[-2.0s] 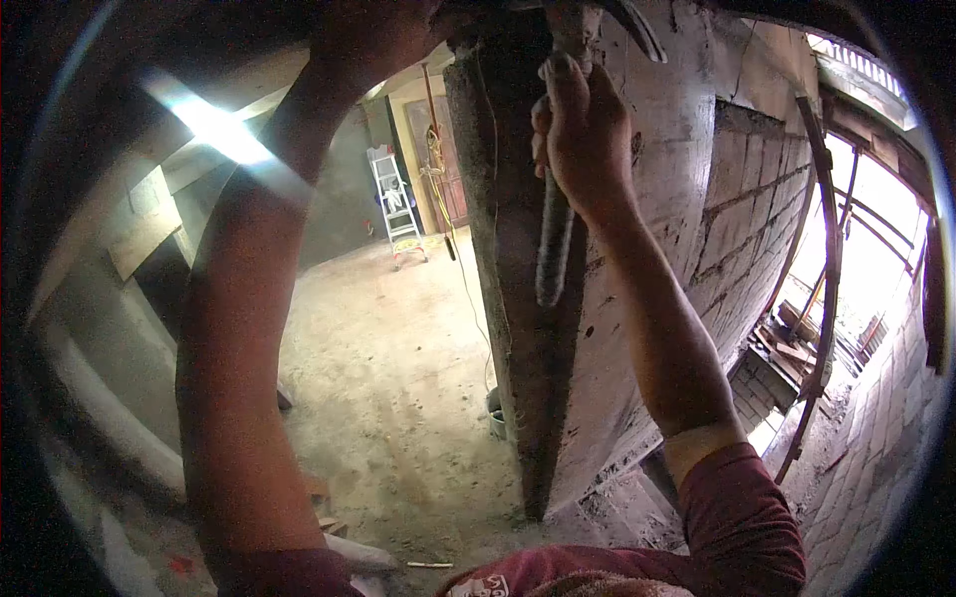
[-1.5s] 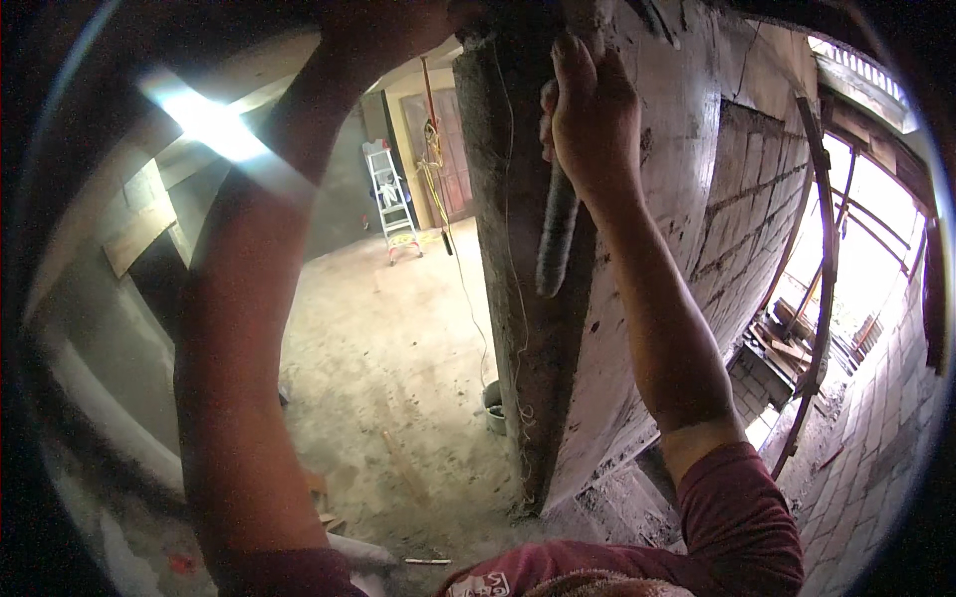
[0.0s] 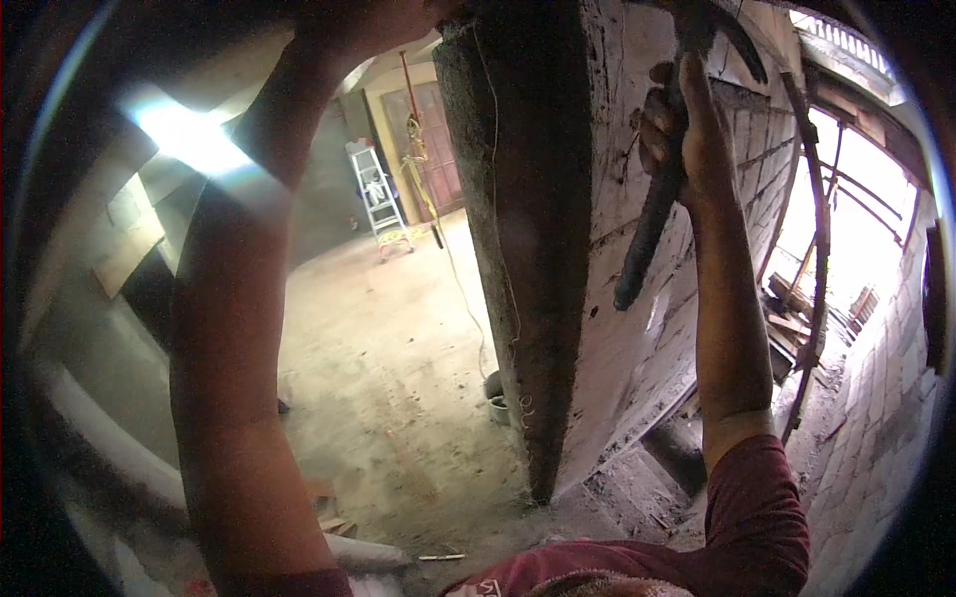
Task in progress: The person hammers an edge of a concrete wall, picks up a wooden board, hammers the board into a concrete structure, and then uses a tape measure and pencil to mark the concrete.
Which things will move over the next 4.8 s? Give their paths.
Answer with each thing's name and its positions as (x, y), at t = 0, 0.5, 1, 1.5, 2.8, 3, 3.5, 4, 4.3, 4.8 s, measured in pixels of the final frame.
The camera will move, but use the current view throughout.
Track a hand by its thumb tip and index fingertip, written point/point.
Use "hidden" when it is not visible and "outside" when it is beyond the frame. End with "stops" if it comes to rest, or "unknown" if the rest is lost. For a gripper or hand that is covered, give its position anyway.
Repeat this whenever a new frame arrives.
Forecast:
claw hammer with wrapped handle: (672, 142) (667, 173) (668, 171) (668, 172) (660, 174) (670, 176) (669, 178) (676, 122) (632, 25) (620, 19)
thin white string line: (494, 201) (499, 199) (504, 197) (498, 252) hidden hidden (499, 255) (500, 256) (507, 253) (507, 254)
left hand: outside outside (482, 130)/(476, 129) (507, 261)/(502, 262) (489, 268)/(489, 270) (500, 262)/(499, 265) (503, 263)/(501, 268) stops
right hand: (693, 62)/(658, 79) (679, 132)/(654, 144) (672, 131)/(657, 148) (668, 131)/(658, 149) (655, 135)/(637, 143) (665, 133)/(649, 145) (661, 136)/(655, 156) (672, 73)/(657, 85) (582, 17)/outside (580, 25)/outside

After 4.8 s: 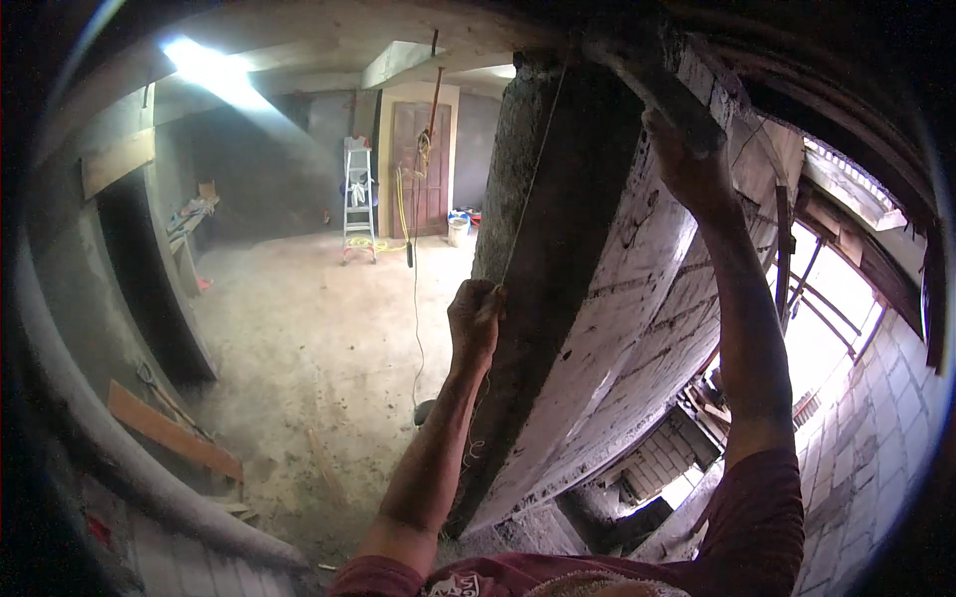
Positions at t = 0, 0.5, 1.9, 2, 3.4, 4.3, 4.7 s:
claw hammer with wrapped handle: (680, 116) (687, 164) (578, 159) (578, 163) (677, 234) (711, 174) (697, 290)
thin white string line: (503, 279) (501, 277) (519, 200) (519, 201) (518, 203) (519, 222) (540, 201)
left hand: (500, 288)/(497, 294) (506, 286)/(493, 292) (548, 54)/(534, 39) (549, 54)/(534, 40) (553, 40)/(551, 28) (550, 48)/(551, 30) (588, 69)/(554, 35)
right hand: (649, 110)/(650, 86) (660, 138)/(671, 110) (585, 115)/(588, 122) (587, 112)/(587, 121) (698, 190)/(665, 191) (697, 94)/(683, 71) (725, 258)/(693, 262)

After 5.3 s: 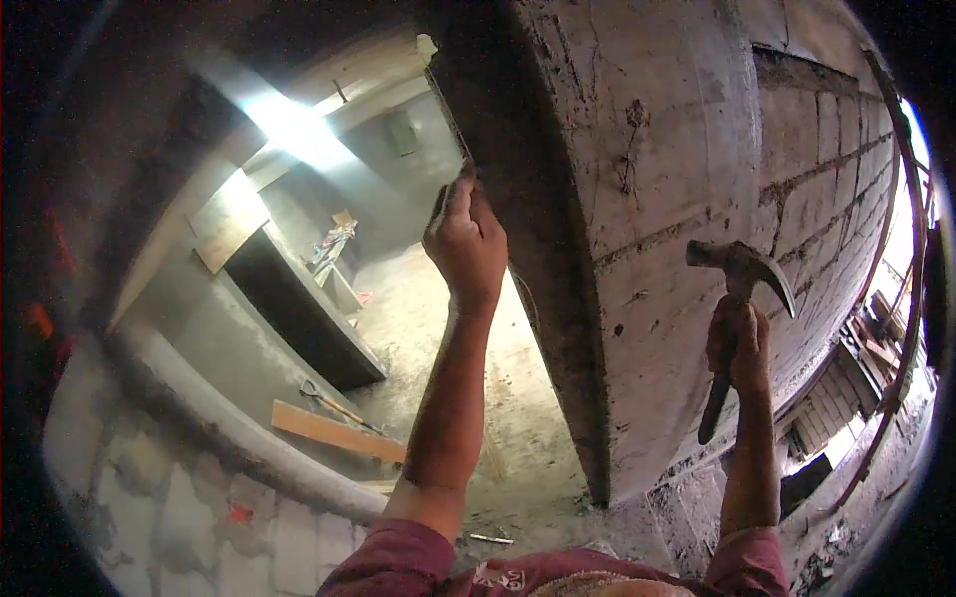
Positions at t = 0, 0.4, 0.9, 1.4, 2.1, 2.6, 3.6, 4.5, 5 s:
claw hammer with wrapped handle: (730, 331) (705, 323) (685, 317) (689, 314) (691, 317) (658, 107) (681, 115) (709, 515) (695, 560)
thin white string line: (478, 187) (489, 197) (504, 258) (508, 263) (512, 270) (536, 256) (553, 271) (563, 375) (566, 420)
left hand: (474, 187)/(473, 163) (493, 217)/(487, 189) (514, 282)/(507, 258) (520, 292)/(515, 269) (523, 294)/(520, 273) (530, 293)/(516, 266) (537, 307)/(523, 279) (546, 357)/(553, 357) (565, 406)/(566, 407)
right hand: (748, 303)/(723, 316) (720, 295)/(696, 309) (703, 289)/(676, 306) (701, 289)/(678, 312) (692, 295)/(685, 302) (607, 77)/(606, 43) (654, 80)/(639, 43) (703, 492)/(707, 495) (684, 551)/(691, 556)

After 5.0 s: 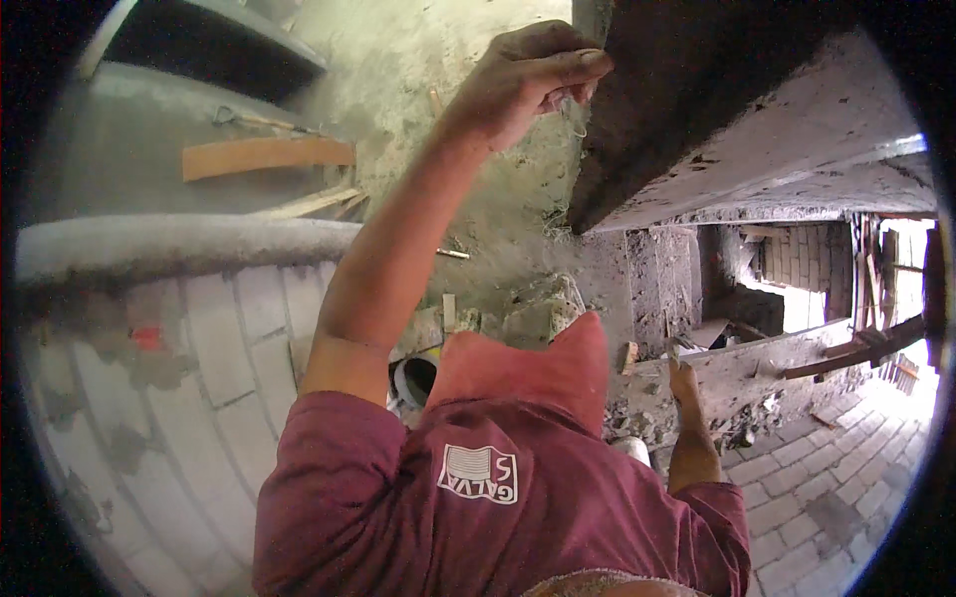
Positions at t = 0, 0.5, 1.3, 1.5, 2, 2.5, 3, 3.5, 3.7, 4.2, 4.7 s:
claw hammer with wrapped handle: (677, 376) (631, 349) (579, 339) (567, 342) (528, 300) (536, 288) (517, 234) (515, 128) (514, 93) (510, 25) hidden
thin white string line: (575, 107) (604, 176) (560, 192) (560, 192) (560, 192) hidden hidden hidden hidden hidden hidden
left hand: (600, 64)/(595, 72) (542, 207)/(546, 202) (437, 258)/(440, 256) (407, 281)/(405, 288) (393, 272)/(397, 266) (384, 223)/(383, 218) (384, 177)/(386, 175) (367, 67)/(370, 66) (346, 8)/(349, 8) outside outside
right hand: (669, 359)/(673, 366) (626, 347)/(636, 350) (571, 334)/(582, 336) (561, 339)/(569, 341) (517, 304)/(535, 317) (523, 300)/(540, 314) (506, 237)/(520, 247) (510, 141)/(518, 148) (521, 105)/(529, 111) (505, 26)/(517, 28) outside

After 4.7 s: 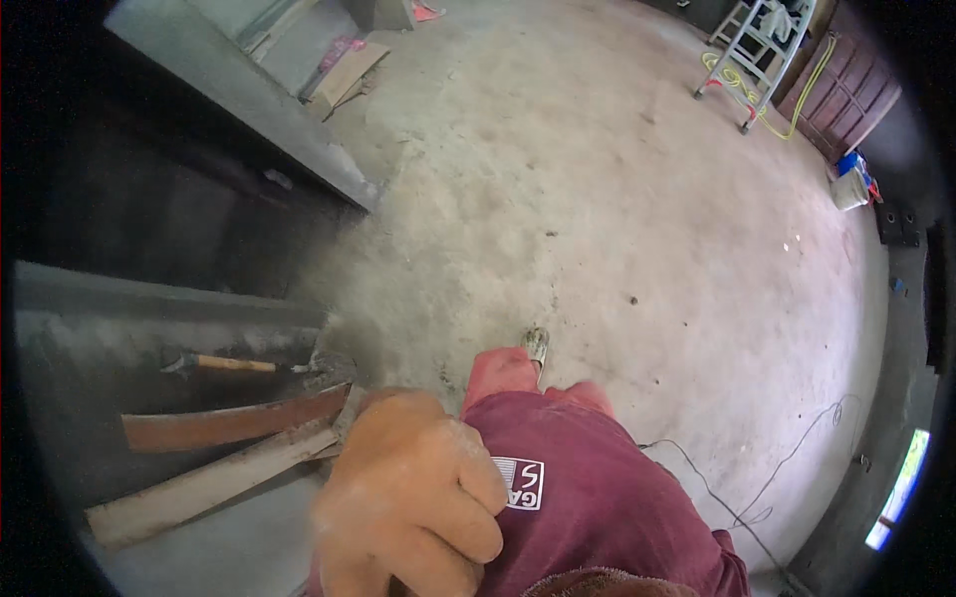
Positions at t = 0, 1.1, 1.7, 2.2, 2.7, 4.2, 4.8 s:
claw hammer with wrapped handle: hidden (630, 91) (538, 18) outside outside (355, 65) (350, 70)
large pale plywood sheet: (347, 75) (347, 75) (347, 75) (347, 75) (347, 75) (320, 79) outside
left hand: outside (457, 200)/(457, 207) (370, 79)/(373, 86) (408, 56)/(415, 69) (383, 68)/(383, 77) (350, 72)/(354, 70) (347, 76)/(351, 73)
right hand: (630, 448)/(638, 459) (618, 95)/(629, 99) (531, 23)/(540, 24) outside outside (324, 90)/(328, 91) (297, 109)/(298, 108)

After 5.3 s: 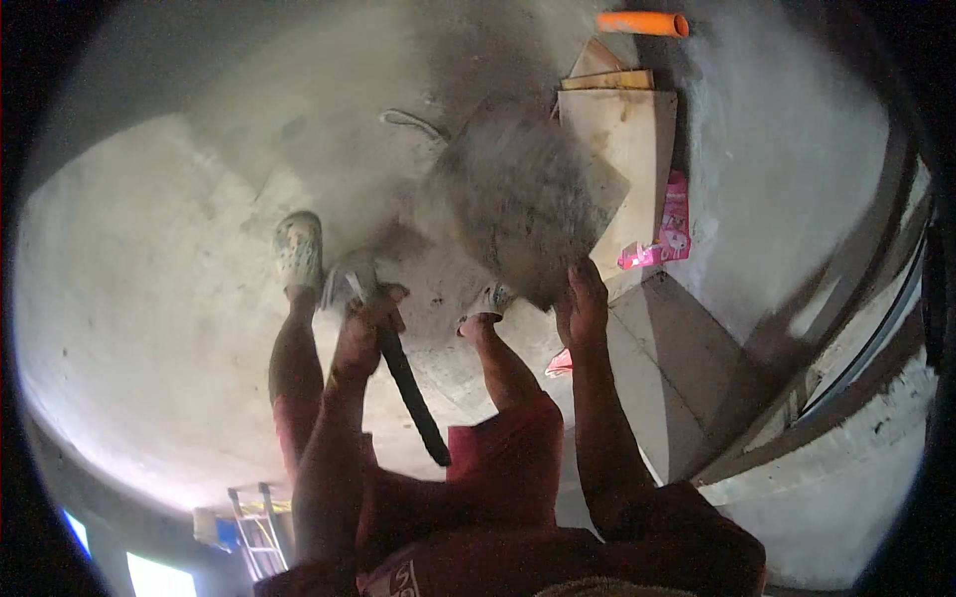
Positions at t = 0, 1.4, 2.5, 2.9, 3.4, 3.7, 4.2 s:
claw hammer with wrapped handle: (388, 346) (397, 572) (709, 541) (715, 520) (739, 557) (753, 506) (731, 477)
small square cement-stained board: (523, 201) (518, 517) (733, 498) (739, 490) (753, 522) stops
small metal nails: hidden hidden (780, 487) (780, 487) (790, 459) (772, 524) hidden
left hand: (394, 306)/(401, 303) (428, 568)/(419, 543) (729, 532)/(742, 497) (739, 509)/(756, 490) (767, 541)/(765, 533) (778, 496)/(780, 479) (743, 477)/(740, 466)
right hand: (568, 267)/(567, 258) (612, 504)/(607, 490) (716, 502)/(715, 496) (773, 440)/(777, 434) (780, 415)/(784, 408) (768, 478)/(769, 473) (738, 477)/(742, 473)

